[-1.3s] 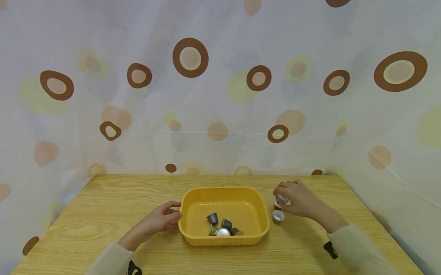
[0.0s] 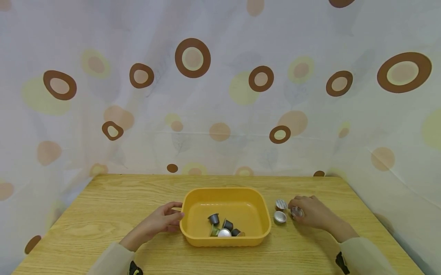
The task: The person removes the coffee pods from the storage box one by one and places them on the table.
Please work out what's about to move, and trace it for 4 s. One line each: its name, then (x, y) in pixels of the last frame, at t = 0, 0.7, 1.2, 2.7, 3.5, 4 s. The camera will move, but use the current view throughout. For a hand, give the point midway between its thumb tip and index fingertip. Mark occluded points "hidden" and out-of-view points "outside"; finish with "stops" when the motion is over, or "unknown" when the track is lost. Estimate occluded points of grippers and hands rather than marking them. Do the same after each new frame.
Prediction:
right hand: (293, 210) (292, 209) (286, 202) (245, 210) (233, 217) (230, 221)

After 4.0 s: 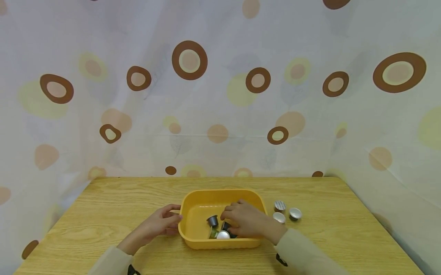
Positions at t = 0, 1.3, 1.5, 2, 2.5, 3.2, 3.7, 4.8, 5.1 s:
black coffee pod with striped lid: (226, 227) (227, 226) (227, 226) (226, 224) (229, 221) (238, 213) (247, 205) (277, 203) (283, 208)
right hand: (229, 223) (227, 225) (227, 226) (228, 223) (229, 219) (238, 211) (248, 204) (274, 201) (280, 206)

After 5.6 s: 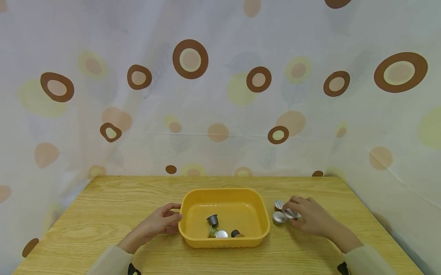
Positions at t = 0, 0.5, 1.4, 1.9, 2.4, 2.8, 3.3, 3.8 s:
black coffee pod with striped lid: (291, 215) (293, 221) (292, 225) stops
right hand: (288, 214) (292, 220) (291, 225) (291, 224) (292, 225) (293, 229) (296, 229) (298, 229)

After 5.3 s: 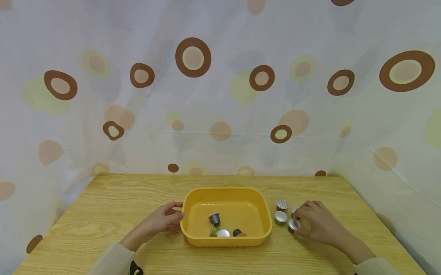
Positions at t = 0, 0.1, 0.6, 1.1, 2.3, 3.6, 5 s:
right hand: (296, 225) (295, 223) (286, 211) (268, 207) (243, 225) (239, 225) (237, 227)

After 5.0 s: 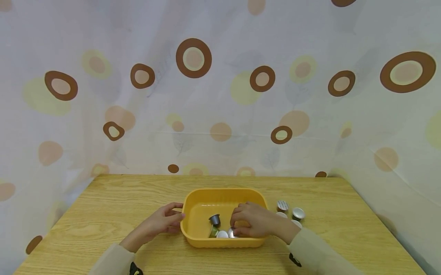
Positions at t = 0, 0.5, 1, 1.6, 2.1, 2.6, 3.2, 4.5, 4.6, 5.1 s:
dark brown coffee pod with silver lid: (233, 233) (234, 233) (233, 233) (234, 232) (239, 225) (248, 215) (266, 205) (283, 230) (283, 230) (282, 233)
right hand: (237, 227) (237, 229) (236, 229) (238, 229) (241, 223) (251, 214) (267, 205) (282, 228) stops

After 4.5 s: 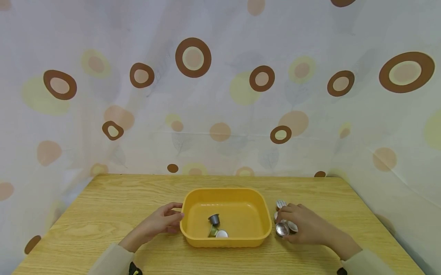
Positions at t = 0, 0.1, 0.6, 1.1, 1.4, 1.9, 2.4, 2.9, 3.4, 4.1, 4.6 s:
right hand: (282, 228) (281, 228) (281, 230) (281, 230) (282, 230) (280, 225) (274, 212) (258, 211) (244, 211) (224, 211) (217, 214)

